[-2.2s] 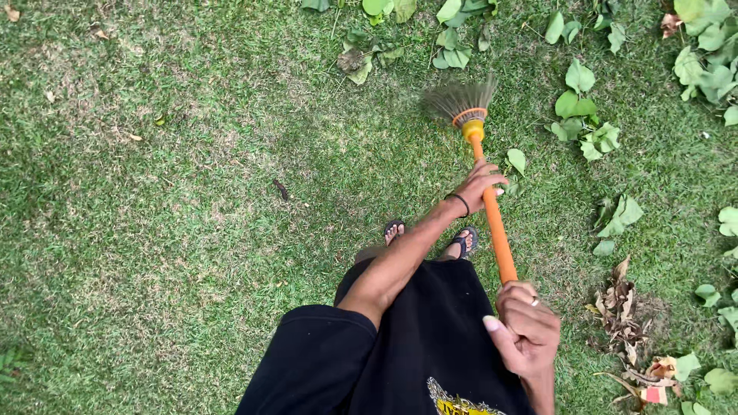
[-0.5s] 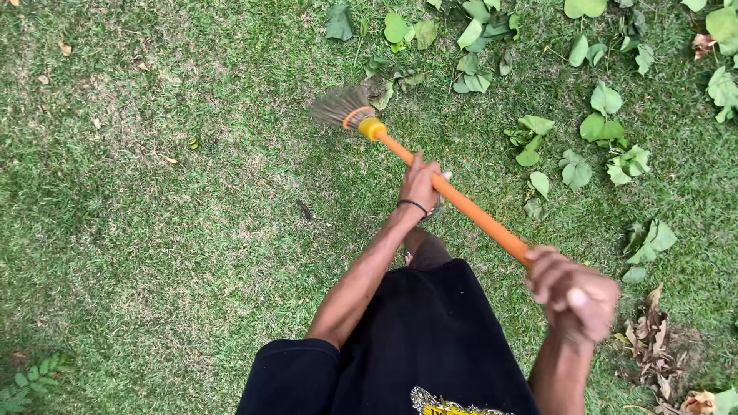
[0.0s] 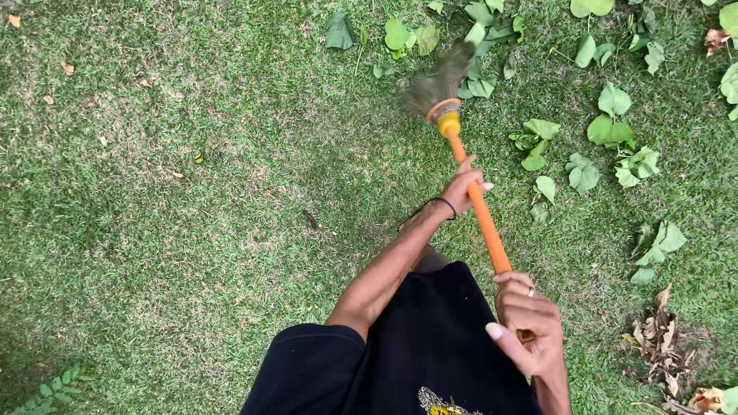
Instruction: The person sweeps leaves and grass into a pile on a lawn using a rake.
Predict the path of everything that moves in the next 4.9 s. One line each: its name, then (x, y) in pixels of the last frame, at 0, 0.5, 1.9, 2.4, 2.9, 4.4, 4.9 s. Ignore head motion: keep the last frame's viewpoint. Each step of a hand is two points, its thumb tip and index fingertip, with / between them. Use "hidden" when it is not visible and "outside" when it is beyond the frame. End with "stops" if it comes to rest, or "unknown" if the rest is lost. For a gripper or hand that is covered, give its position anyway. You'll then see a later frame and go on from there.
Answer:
loose green leaves: (461, 58) (496, 49) (496, 49) (496, 49) (475, 18) (507, 25) (538, 21)
left hand: (485, 187)/(481, 188) (491, 184)/(493, 175) (466, 171)/(471, 161) (444, 156)/(444, 152) (429, 102)/(435, 94) (457, 126)/(468, 103) (503, 147)/(518, 122)
right hand: (490, 323)/(515, 340) (621, 338)/(606, 355) (626, 281)/(660, 289) (477, 216)/(496, 246) (551, 173)/(541, 213) (628, 185)/(572, 189) (519, 189)/(499, 218)

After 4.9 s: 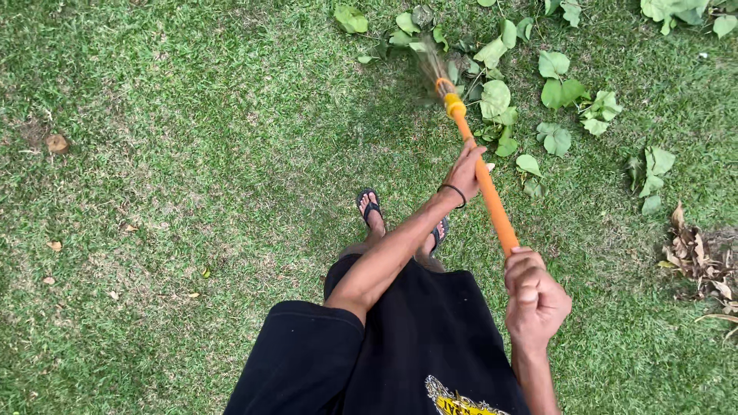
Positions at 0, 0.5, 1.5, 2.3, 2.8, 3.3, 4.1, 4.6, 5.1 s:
loose green leaves: (467, 69) (467, 60) (452, 42) outside (441, 8) (461, 52) stops
left hand: (482, 173)/(486, 148) (501, 199)/(514, 189) (468, 152)/(480, 145) (472, 94)/(480, 83) (433, 71)/(441, 52) (375, 69)/(368, 57) (306, 18)/(299, 5) (330, 3)/outside (310, 30)/(310, 23)
right hand: (531, 285)/(522, 302) (670, 387)/(629, 383) (607, 316)/(561, 331) (587, 145)/(561, 191) (416, 76)/(443, 104) outside/(466, 31) outside outside outside/(245, 8)

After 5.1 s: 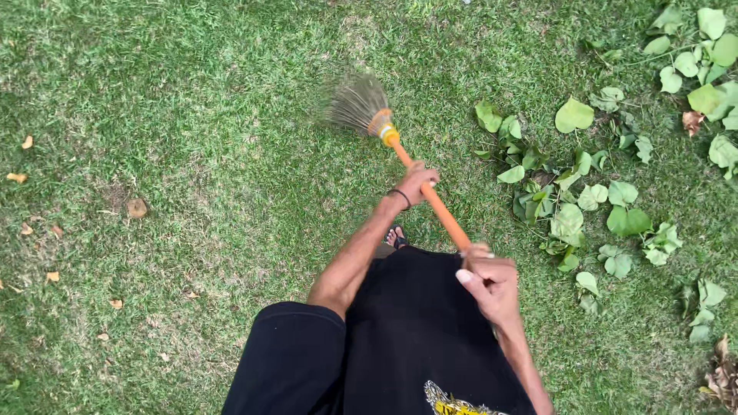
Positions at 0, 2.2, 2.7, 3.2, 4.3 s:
round dry brown leaf: (136, 209) (136, 209) (136, 209) (136, 209) outside
left hand: (437, 188)/(439, 184) (401, 158)/(404, 152) (278, 148)/(274, 141) (235, 138)/(220, 113) (107, 158)/(97, 147)
right hand: (455, 272)/(478, 292) (362, 307)/(406, 298) (236, 162)/(273, 172) (26, 100)/(113, 122) outside

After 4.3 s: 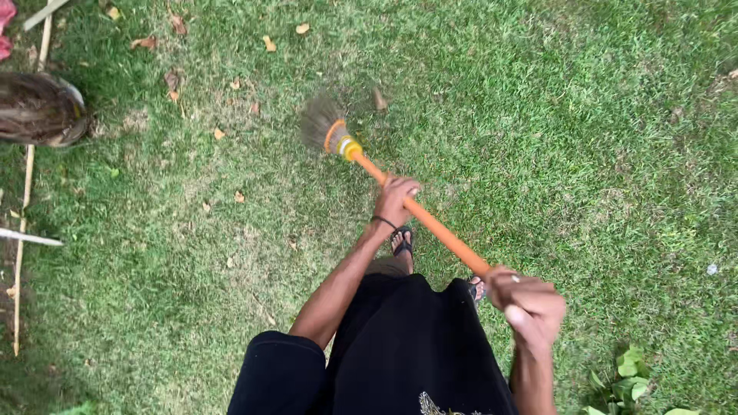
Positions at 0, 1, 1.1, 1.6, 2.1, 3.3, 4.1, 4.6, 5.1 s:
round dry brown leaf: (379, 99) (443, 63) (459, 66) (496, 156) stops
left hand: (419, 197)/(424, 187) (521, 199)/(537, 192) (533, 201)/(553, 193) (519, 93)/(527, 92) (546, 2)/outside outside outside outside outside
right hand: (509, 317)/(510, 329) (455, 265)/(486, 293) (468, 273)/(496, 298) (538, 82)/(560, 119) outside outside outside outside outside

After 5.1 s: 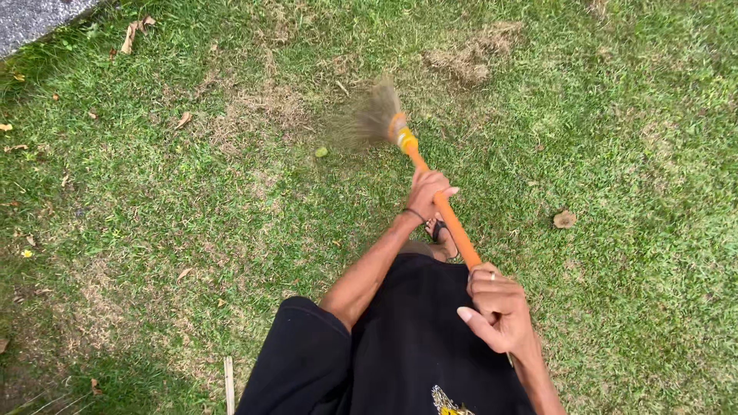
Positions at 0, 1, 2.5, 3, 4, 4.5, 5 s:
clump of dry grass clippings: (263, 113) (263, 113) (244, 80) (260, 77) (247, 68) (243, 54) (193, 46)
left hand: (454, 189)/(447, 194) (322, 203)/(321, 195) (258, 181)/(255, 169) (321, 152)/(325, 148) (323, 139)/(324, 134) (254, 136)/(254, 128) (305, 130)/(302, 125)
right hand: (456, 308)/(495, 318) (294, 271)/(323, 291) (92, 228)/(159, 247) (137, 240)/(178, 253) (162, 205)/(207, 226) (234, 180)/(249, 206) (132, 204)/(180, 222)

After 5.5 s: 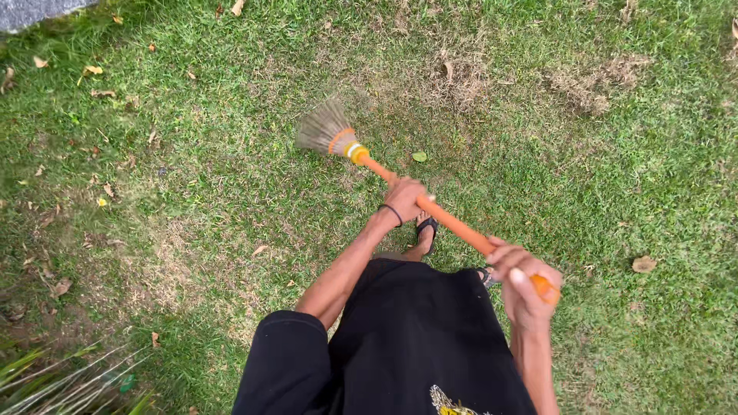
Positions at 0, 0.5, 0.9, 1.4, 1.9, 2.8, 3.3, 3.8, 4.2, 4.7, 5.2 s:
clump of dry grass clippings: (461, 78) (471, 79) (478, 76) (570, 71) (624, 60) (624, 60) (685, 32) outside outside outside outside
left hand: (429, 203)/(426, 200) (522, 207)/(501, 206) (484, 209)/(478, 209) (584, 184)/(560, 185) (554, 216)/(545, 218) (592, 215)/(573, 217) (660, 157)/(626, 163) (555, 134)/(550, 132) (573, 128)/(571, 127) (542, 133)/(539, 131) (660, 137)/(663, 134)
right hand: (515, 275)/(516, 289) (519, 317)/(530, 341) (603, 309)/(592, 316) (583, 270)/(587, 296) outside/(735, 313) outside (731, 218)/(734, 250) outside (628, 175)/(645, 203) (699, 168)/(698, 193) (715, 179)/(716, 209)

